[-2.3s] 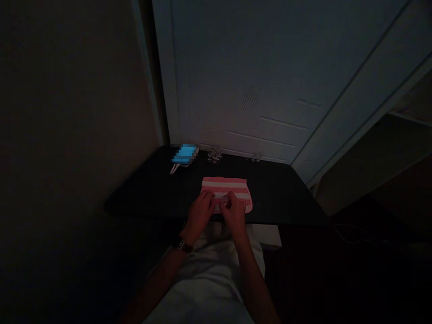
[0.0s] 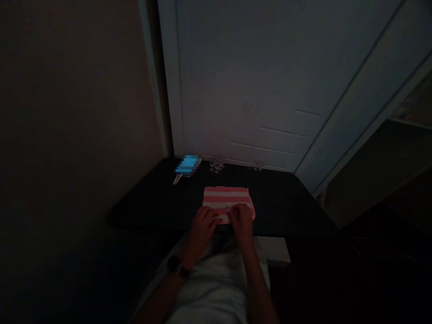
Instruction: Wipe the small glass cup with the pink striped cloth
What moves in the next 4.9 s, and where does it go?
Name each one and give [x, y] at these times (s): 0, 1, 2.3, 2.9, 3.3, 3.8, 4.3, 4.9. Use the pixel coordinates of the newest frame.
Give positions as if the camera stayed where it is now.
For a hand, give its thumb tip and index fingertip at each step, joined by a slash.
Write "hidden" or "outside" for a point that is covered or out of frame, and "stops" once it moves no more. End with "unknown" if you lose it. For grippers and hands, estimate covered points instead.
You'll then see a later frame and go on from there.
pink striped cloth: [227, 204] [226, 210] [223, 213] stops
small glass cup: [228, 212] [234, 210] [216, 209] [219, 210] [218, 209] stops
left hand: [220, 220]/[221, 217] [205, 196]/[205, 192] [211, 206]/[213, 199] [213, 212]/[216, 205] stops
right hand: [232, 211]/[232, 211] [238, 210]/[237, 210] [219, 213]/[219, 213] [222, 214]/[222, 205] [222, 212]/[220, 207] stops

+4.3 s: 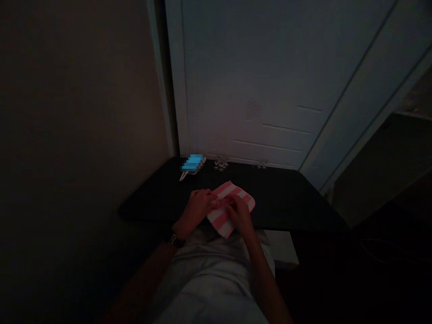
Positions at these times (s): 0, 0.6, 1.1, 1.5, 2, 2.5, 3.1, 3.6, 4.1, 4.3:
right hand: [228, 205]/[226, 198] [226, 204]/[226, 199] [228, 201]/[227, 207] [227, 204]/[227, 203] [229, 206]/[227, 200] [225, 206]/[228, 204] [225, 206]/[225, 202] [227, 208]/[225, 200] [230, 203]/[230, 196] [229, 204]/[228, 200]

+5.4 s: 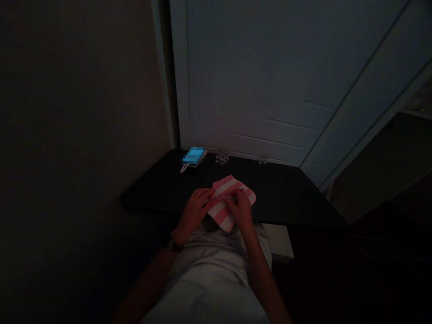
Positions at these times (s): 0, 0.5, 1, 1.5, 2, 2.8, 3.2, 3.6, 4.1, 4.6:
small glass cup: [222, 196] [224, 196] [239, 191] [219, 188] [219, 189] [217, 187] [249, 184] [219, 188] [235, 188] [237, 189]
left hand: [215, 201]/[217, 192] [215, 200]/[215, 192] [208, 200]/[213, 189] [209, 201]/[214, 196] [209, 205]/[215, 205] [213, 207]/[214, 199] [213, 207]/[213, 199] [213, 207]/[213, 194] [215, 204]/[213, 192] [224, 197]/[227, 190]
right hand: [226, 198]/[229, 196] [227, 198]/[229, 195] [236, 191]/[240, 189] [221, 186]/[218, 186] [221, 188]/[219, 188] [220, 185]/[218, 184] [248, 181]/[247, 181] [220, 187]/[219, 186] [239, 184]/[236, 184] [241, 191]/[238, 187]

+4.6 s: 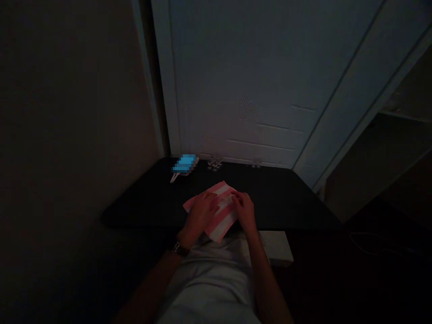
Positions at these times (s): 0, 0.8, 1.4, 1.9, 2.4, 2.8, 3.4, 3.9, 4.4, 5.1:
small glass cup: [231, 197] [215, 199] [211, 198] [210, 196] [210, 200] [209, 201] [211, 203] [211, 203] [210, 198] [210, 198]
left hand: [217, 206]/[220, 199] [215, 200]/[212, 190] [215, 201]/[216, 194] [213, 201]/[214, 192] [213, 201]/[215, 191] [214, 202]/[215, 198] [215, 203]/[216, 202] [213, 200]/[216, 200] [212, 198]/[213, 194] [214, 198]/[215, 195]
right hand: [235, 199]/[232, 194] [223, 208]/[218, 201] [235, 196]/[236, 190] [225, 186]/[223, 186] [224, 191]/[220, 195] [218, 193]/[215, 197] unknown

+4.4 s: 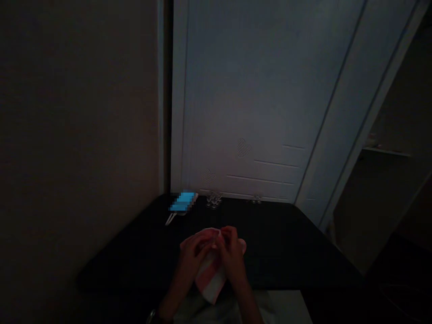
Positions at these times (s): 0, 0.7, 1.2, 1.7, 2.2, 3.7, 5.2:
right hand: [221, 238]/[221, 232] [232, 235]/[227, 239] [223, 239]/[222, 236] [223, 240]/[221, 240] [223, 240]/[221, 241] [220, 240]/[220, 238] [221, 242]/[220, 241]

